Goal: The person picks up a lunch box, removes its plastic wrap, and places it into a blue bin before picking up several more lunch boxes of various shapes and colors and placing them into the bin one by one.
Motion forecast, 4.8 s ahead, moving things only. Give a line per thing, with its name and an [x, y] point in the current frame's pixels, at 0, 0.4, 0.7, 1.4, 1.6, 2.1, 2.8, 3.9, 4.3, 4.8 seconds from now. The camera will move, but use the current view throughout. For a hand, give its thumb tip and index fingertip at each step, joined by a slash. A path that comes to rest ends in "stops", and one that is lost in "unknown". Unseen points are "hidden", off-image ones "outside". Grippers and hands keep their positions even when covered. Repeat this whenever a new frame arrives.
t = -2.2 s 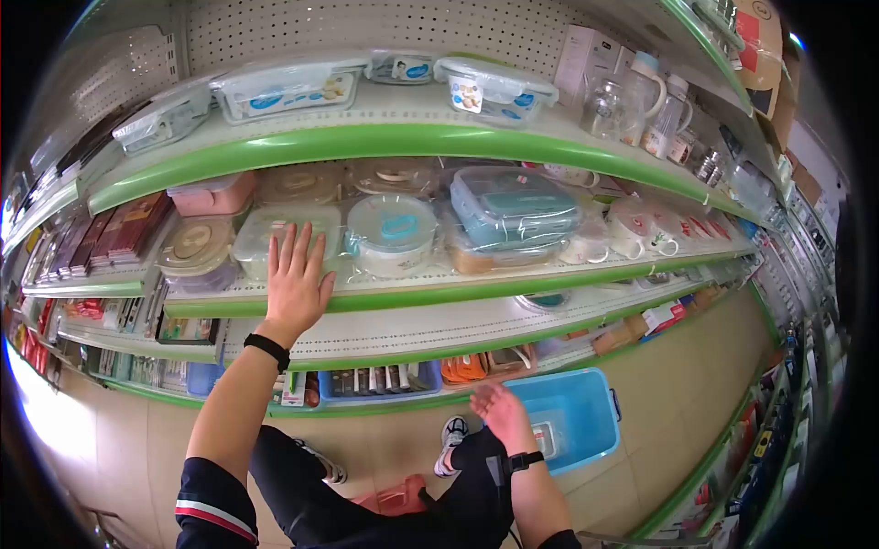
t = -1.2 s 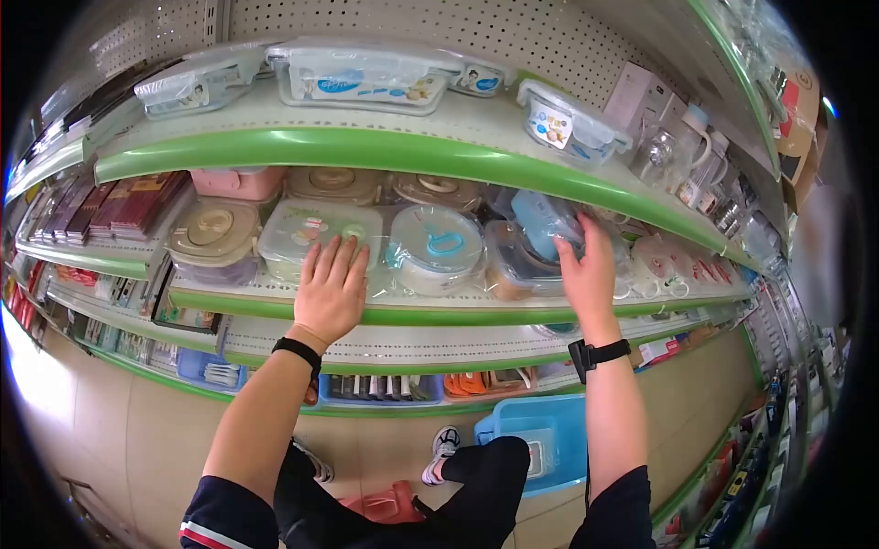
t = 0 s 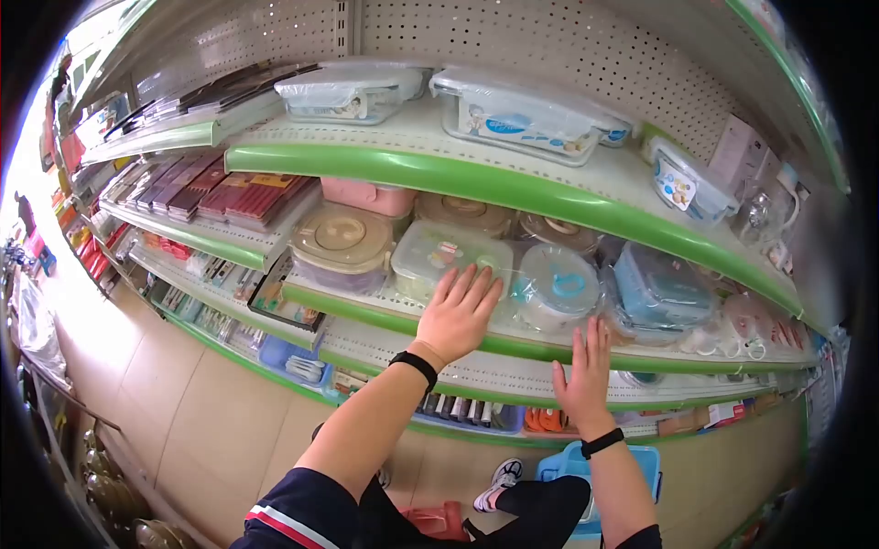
right hand: [558, 365]/[576, 329] [558, 363]/[581, 327] [652, 329]/[694, 313] [672, 329]/[706, 312] [661, 330]/[692, 303] [665, 325]/[671, 321] [661, 355]/[676, 345] [501, 477]/[495, 478] stops

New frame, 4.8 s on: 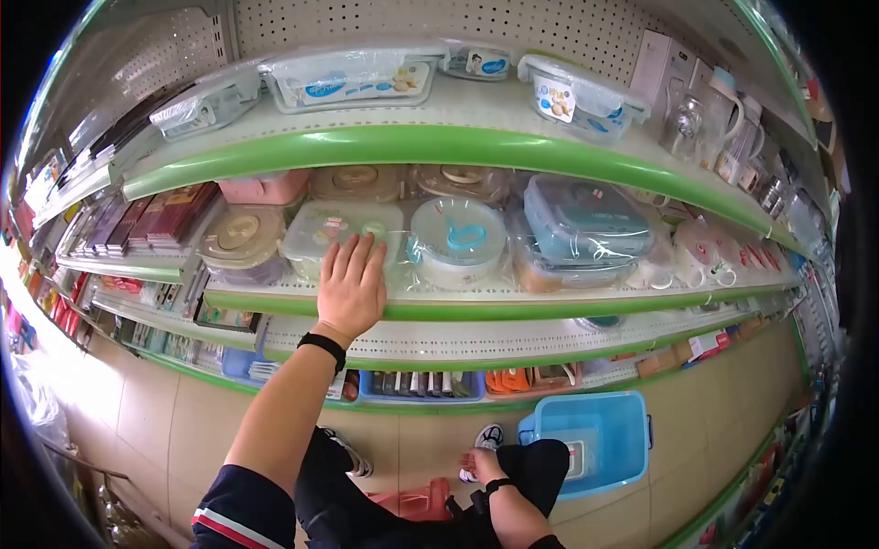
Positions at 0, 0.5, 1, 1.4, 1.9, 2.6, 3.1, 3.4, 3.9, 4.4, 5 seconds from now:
right hand: [469, 450]/[463, 452] [468, 451]/[463, 452] [467, 450]/[464, 451] [466, 451]/[461, 452] [467, 451]/[462, 452] [465, 451]/[462, 452] [465, 451]/[461, 452] [465, 451]/[461, 452] [466, 450]/[461, 452] [472, 438]/[467, 443] [648, 220]/[645, 237]

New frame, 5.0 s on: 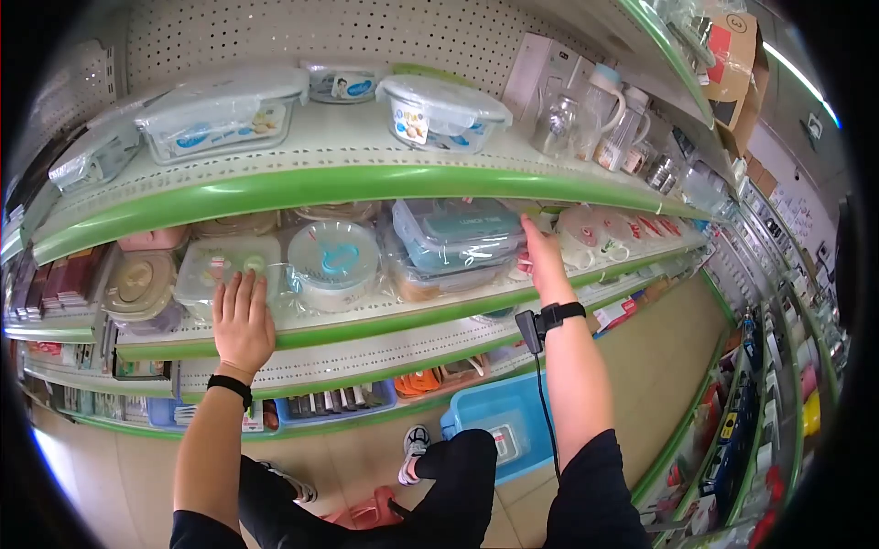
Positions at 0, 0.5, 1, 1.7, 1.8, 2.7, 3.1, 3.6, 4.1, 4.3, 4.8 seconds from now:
teal lunch box with clear lid: [459, 232] [460, 239] [464, 244] [445, 411] [439, 427] [391, 474] [387, 473] [377, 468] [349, 472] [335, 468] [315, 463]
clear plastic wrap: [459, 232] [457, 239] [458, 244] [419, 426] [413, 441] [370, 477] [370, 476] [396, 457] [469, 396] [494, 329] [467, 226]
left hand: [262, 310]/[260, 278] [263, 313]/[252, 277] [254, 315]/[249, 277] [321, 464]/[338, 456] [326, 479]/[346, 472] [340, 504]/[342, 468] [341, 507]/[337, 463] [325, 499]/[326, 465] [293, 502]/[299, 463] [275, 503]/[283, 463] [258, 503]/[264, 465]
right hand: [522, 218]/[522, 233] [528, 235]/[524, 243] [534, 251]/[519, 255] [530, 406]/[516, 390] [523, 420]/[510, 399] [472, 476]/[474, 435] [476, 479]/[471, 433] [497, 438]/[478, 415] [559, 363]/[532, 359] [581, 323]/[557, 320] [536, 235]/[520, 242]

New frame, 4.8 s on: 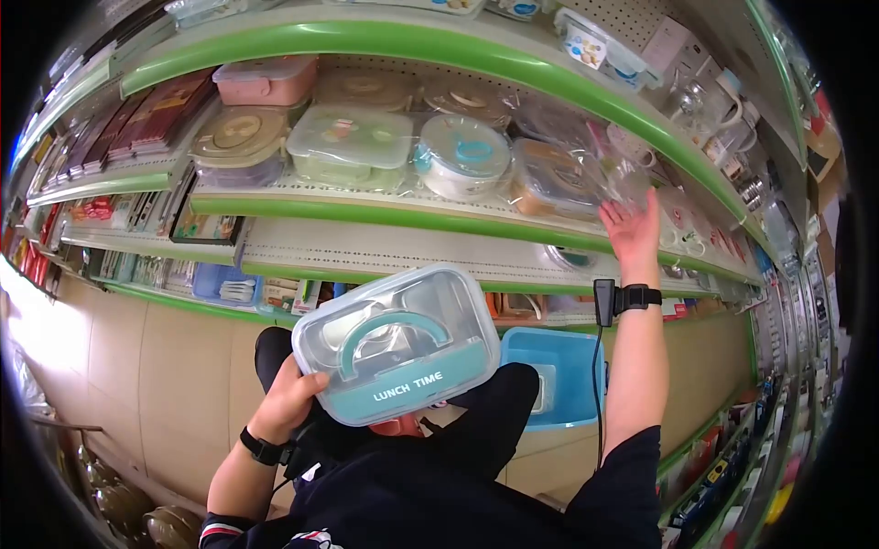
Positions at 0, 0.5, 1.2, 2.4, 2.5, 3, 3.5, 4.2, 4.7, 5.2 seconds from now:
teal lunch box with clear lid: [396, 344] [405, 345] [451, 359] [461, 370] [463, 367] [467, 357] [465, 357] [490, 368] [501, 399] [494, 414]
clear plastic wrap: [591, 162] [568, 163] stops
left hand: [327, 375]/[338, 337] [347, 378]/[351, 331] [422, 404]/[379, 327] [423, 395]/[401, 337] [424, 396]/[399, 336] [429, 401]/[404, 330] [427, 398]/[410, 334] [416, 417]/[409, 342] [425, 443]/[412, 357] [427, 449]/[411, 375]
right hand: [650, 190]/[629, 194] [540, 298]/[532, 276] [526, 328]/[502, 317] [524, 342]/[497, 334] [528, 343]/[503, 334] [542, 349]/[520, 333] [541, 350]/[518, 334] [574, 368]/[559, 341] [524, 367]/[563, 335] [535, 387]/[568, 352]

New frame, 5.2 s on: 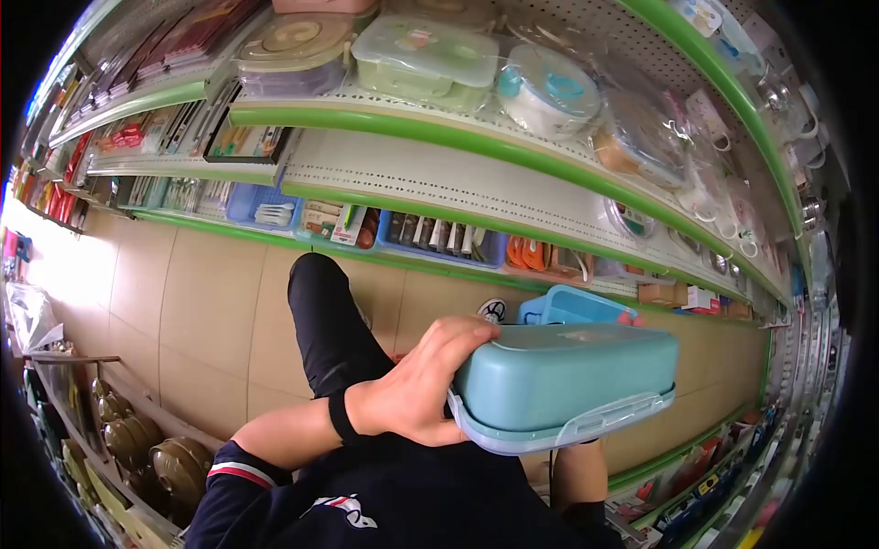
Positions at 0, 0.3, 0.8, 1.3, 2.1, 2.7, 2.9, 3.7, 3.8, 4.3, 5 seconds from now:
teal lunch box with clear lid: [563, 383] [561, 388] [548, 343] [525, 358] [508, 378] [491, 361] [489, 360] [469, 324] [474, 317] [493, 307] [515, 318]
left hand: [487, 417]/[493, 329] [482, 418]/[484, 333] [482, 394]/[471, 299] [455, 431]/[445, 291] [419, 447]/[434, 309] [416, 349]/[412, 289] [418, 337]/[410, 286] [399, 277]/[443, 289] [407, 278]/[451, 291] [416, 291]/[460, 303] [420, 290]/[461, 324]
right hand: [603, 357]/[637, 325] [606, 361]/[637, 330] [625, 380]/[626, 337] [594, 397]/[596, 349] [606, 364]/[579, 334] [571, 371]/[570, 333] [511, 420]/[599, 347] [505, 401]/[549, 319] [509, 390]/[551, 315] [560, 329]/[576, 284] [618, 300]/[582, 286]

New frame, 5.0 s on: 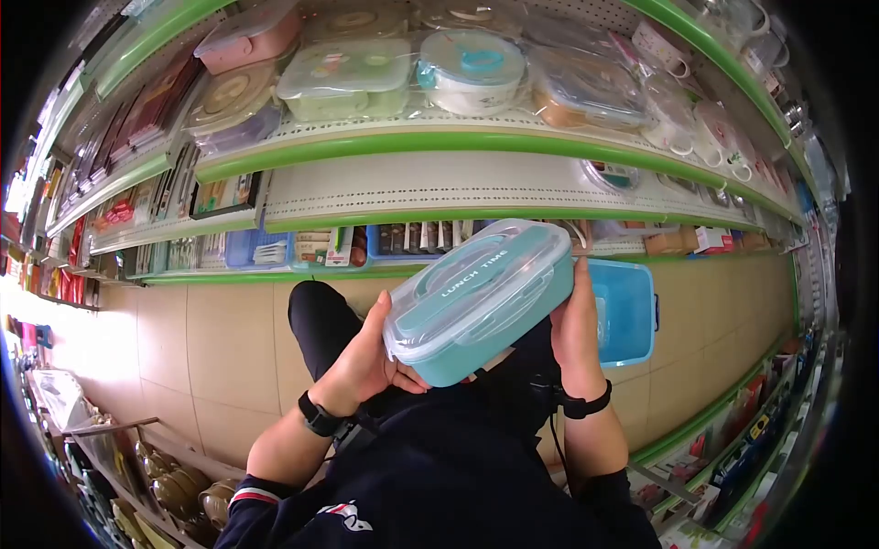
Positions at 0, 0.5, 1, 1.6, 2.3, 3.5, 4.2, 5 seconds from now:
teal lunch box with clear lid: [479, 301] [475, 302] [466, 319] [504, 330] [526, 342] [528, 338] [484, 311] [506, 312]
left hand: [378, 292]/[433, 318] [369, 286]/[423, 329] [384, 291]/[392, 272] [474, 417]/[449, 296] [471, 443]/[469, 336] [466, 443]/[471, 344] [413, 330]/[437, 290] [471, 354]/[446, 300]
right hand: [587, 259]/[548, 253] [581, 269]/[545, 263] [575, 277]/[535, 283] [584, 295]/[541, 274] [578, 276]/[552, 243] [597, 263]/[553, 238] [564, 250]/[527, 252] [548, 249]/[544, 252]

